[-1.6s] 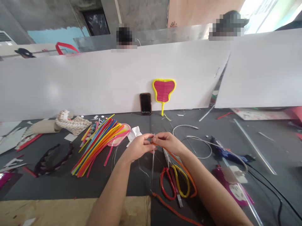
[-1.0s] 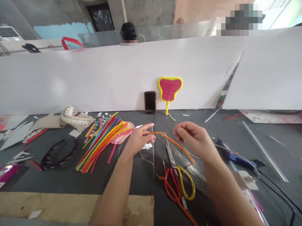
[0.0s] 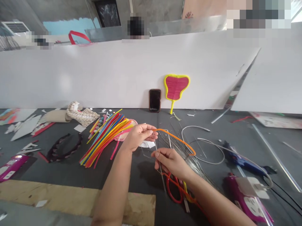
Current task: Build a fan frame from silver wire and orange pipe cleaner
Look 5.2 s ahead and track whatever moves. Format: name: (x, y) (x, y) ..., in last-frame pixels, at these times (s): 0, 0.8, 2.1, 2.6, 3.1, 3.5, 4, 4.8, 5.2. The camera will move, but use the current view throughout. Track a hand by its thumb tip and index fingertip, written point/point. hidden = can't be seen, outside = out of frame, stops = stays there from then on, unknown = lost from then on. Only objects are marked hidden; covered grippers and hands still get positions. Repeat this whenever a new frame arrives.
silver wire fan frame with orange pipe cleaners: (157, 150) (160, 146) (163, 147) (164, 148) stops
left hand: (155, 131)/(156, 129) (155, 128)/(156, 128) (157, 132)/(157, 132) (158, 133)/(158, 133) (160, 134)/(159, 135) (159, 133)/(159, 134) (159, 132)/(159, 134) (159, 133)/(159, 135) (161, 135)/(161, 137)
right hand: (155, 152)/(152, 157) (159, 145)/(154, 148) (163, 145)/(157, 146) (163, 145)/(159, 150) (164, 145)/(164, 152) (163, 142)/(162, 150) (165, 143)/(160, 145) (165, 143)/(161, 149) (164, 142)/(160, 148)

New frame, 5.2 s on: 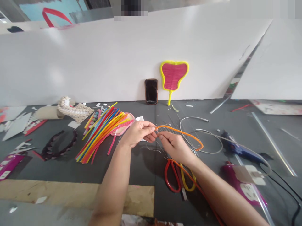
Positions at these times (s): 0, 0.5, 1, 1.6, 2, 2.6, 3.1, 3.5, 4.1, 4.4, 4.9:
silver wire fan frame with orange pipe cleaners: (161, 143) (161, 143) (161, 142) (161, 142) (160, 142) (162, 142) (160, 140) (158, 149) (157, 157) (158, 156) (158, 150)
left hand: (157, 128)/(157, 130) (158, 129)/(158, 131) (154, 129)/(158, 124) (153, 129)/(156, 128) (155, 128)/(156, 131) (158, 129)/(158, 130) (153, 125)/(155, 125) (151, 125)/(151, 127) (154, 129)/(152, 132) (158, 132)/(156, 135) (152, 127)/(149, 130)
right hand: (161, 136)/(157, 142) (162, 136)/(159, 143) (162, 133)/(156, 137) (160, 134)/(155, 137) (160, 135)/(155, 137) (161, 133)/(156, 137) (157, 131)/(151, 135) (152, 134)/(147, 138) (155, 152)/(151, 147) (155, 150)/(153, 146) (166, 187)/(164, 171)

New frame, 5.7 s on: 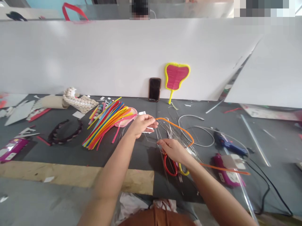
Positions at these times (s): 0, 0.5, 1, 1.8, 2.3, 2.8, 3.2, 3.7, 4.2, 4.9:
silver wire fan frame with orange pipe cleaners: (159, 137) (159, 137) (159, 138) (159, 129) (161, 129) stops
left hand: (157, 119)/(155, 121) (157, 119)/(154, 121) (158, 120)/(156, 122) (156, 113)/(156, 115) (159, 115)/(158, 117) (158, 115)/(157, 117) (159, 115)/(157, 117) (156, 115)/(157, 116) (158, 115)/(158, 116) (160, 116)/(159, 118)
right hand: (160, 140)/(158, 148) (160, 141)/(157, 150) (159, 140)/(158, 149) (158, 124)/(153, 127) (160, 124)/(155, 127) (160, 124)/(155, 126) (160, 123)/(155, 126) (160, 123)/(155, 126) (160, 123)/(155, 125) (161, 119)/(160, 122)

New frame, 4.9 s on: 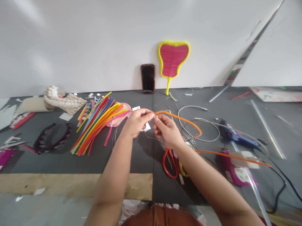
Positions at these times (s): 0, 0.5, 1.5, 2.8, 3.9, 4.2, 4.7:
silver wire fan frame with orange pipe cleaners: (159, 131) (159, 131) (160, 131) (160, 132) (169, 139) (170, 138) (176, 121)
left hand: (154, 114)/(154, 116) (155, 113)/(154, 116) (156, 115)/(155, 116) (154, 113)/(153, 116) (158, 112)/(160, 115) (161, 107)/(160, 105) (174, 135)/(163, 120)
right hand: (155, 117)/(155, 121) (156, 117)/(156, 121) (156, 117)/(156, 123) (154, 119)/(151, 122) (161, 117)/(163, 121) (164, 114)/(162, 114) (184, 78)/(184, 84)

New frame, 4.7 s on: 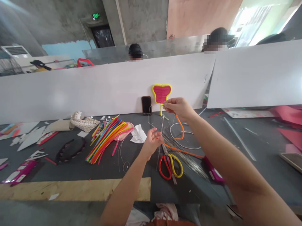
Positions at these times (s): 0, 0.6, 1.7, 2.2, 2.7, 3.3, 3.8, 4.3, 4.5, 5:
silver wire fan frame with orange pipe cleaners: (162, 127) (161, 128) (156, 130) (155, 130) (152, 129) (152, 129) (156, 130) (158, 132) (159, 134) (160, 137)
left hand: (162, 136)/(156, 129) (161, 144)/(162, 141) (154, 144)/(157, 143) (155, 144)/(156, 146) (151, 144)/(153, 145) (153, 144)/(154, 146) (155, 146)/(158, 146) (158, 154)/(159, 150) (159, 156)/(160, 152) (160, 157)/(161, 156)
right hand: (163, 104)/(164, 107) (163, 109)/(163, 110) (159, 111)/(159, 112) (155, 111)/(156, 112) (154, 107)/(153, 111) (151, 112)/(153, 112) (156, 112)/(157, 113) (159, 114)/(160, 115) (159, 115)/(161, 115) (159, 118)/(161, 119)

